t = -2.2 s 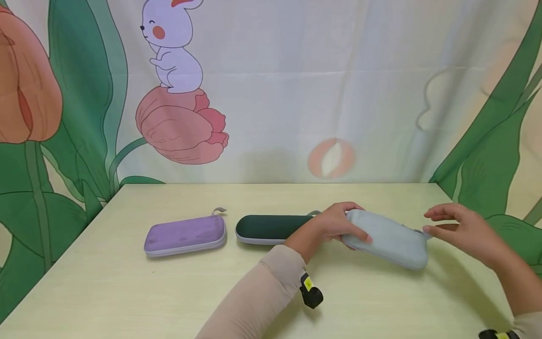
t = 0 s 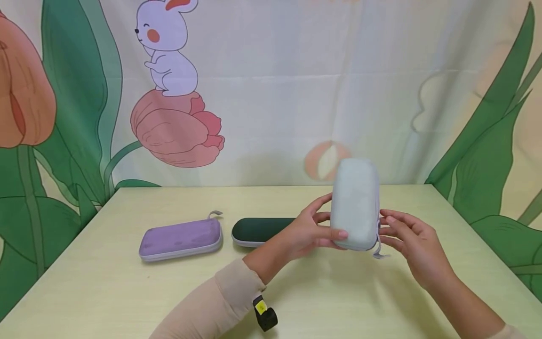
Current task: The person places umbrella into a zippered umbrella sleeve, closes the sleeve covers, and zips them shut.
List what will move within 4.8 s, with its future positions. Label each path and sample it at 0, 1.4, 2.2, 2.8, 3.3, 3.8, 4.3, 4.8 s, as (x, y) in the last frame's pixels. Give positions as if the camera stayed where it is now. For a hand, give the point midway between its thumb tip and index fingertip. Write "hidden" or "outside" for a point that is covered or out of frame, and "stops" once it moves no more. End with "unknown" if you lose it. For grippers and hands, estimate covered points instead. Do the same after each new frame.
pale blue zippered umbrella case: (356, 204) (354, 218) (350, 216) (342, 225) (338, 234) (334, 215) (329, 209) (327, 203)
left hand: (328, 206) (322, 215) (307, 209) (301, 212) (295, 209) (280, 194) (278, 195) (289, 190)
right hand: (362, 212) (368, 210) (380, 206) (376, 211) (367, 221) (363, 215) (355, 217) (350, 221)

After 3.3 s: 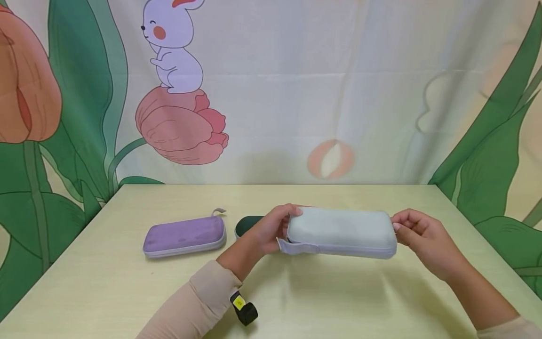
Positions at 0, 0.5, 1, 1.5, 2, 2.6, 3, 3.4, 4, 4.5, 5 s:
pale blue zippered umbrella case: (342, 233) (338, 214) (333, 208) (331, 201) (326, 202) (327, 208) (329, 213) (332, 221) (337, 236) (336, 243) (334, 253)
left hand: (299, 208) (284, 192) (282, 194) (293, 188) (298, 193) (301, 197) (303, 199) (307, 205) (314, 217) (314, 220) (314, 229)
right hand: (371, 220) (367, 215) (359, 216) (354, 220) (349, 231) (348, 228) (347, 224) (347, 221) (351, 215) (354, 211) (357, 209)

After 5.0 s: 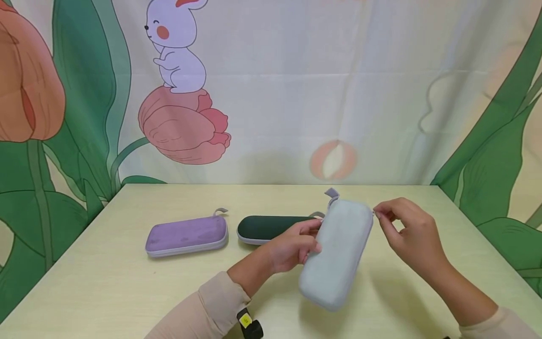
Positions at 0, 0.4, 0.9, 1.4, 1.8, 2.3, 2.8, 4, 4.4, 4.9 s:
pale blue zippered umbrella case: (336, 253) (332, 257) (338, 233) (332, 215) (329, 218) (338, 235) (343, 248) (374, 245) (388, 247) (385, 240)
left hand: (316, 229) (313, 234) (303, 223) (287, 207) (285, 208) (292, 216) (299, 221) (336, 224) (349, 224) (350, 227)
right hand: (360, 210) (356, 214) (367, 206) (365, 211) (363, 213) (367, 213) (365, 225) (380, 213) (367, 221) (362, 225)

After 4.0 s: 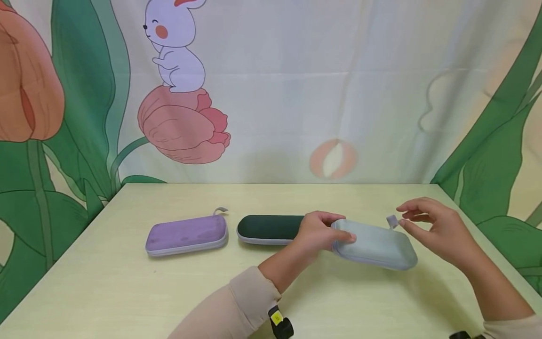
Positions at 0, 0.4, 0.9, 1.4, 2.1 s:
pale blue zippered umbrella case: (373, 244) (387, 246) (385, 239) (382, 234) (378, 233)
left hand: (336, 223) (349, 223) (349, 226) (343, 226) (314, 221)
right hand: (379, 212) (367, 220) (361, 224) (360, 225) (353, 221)

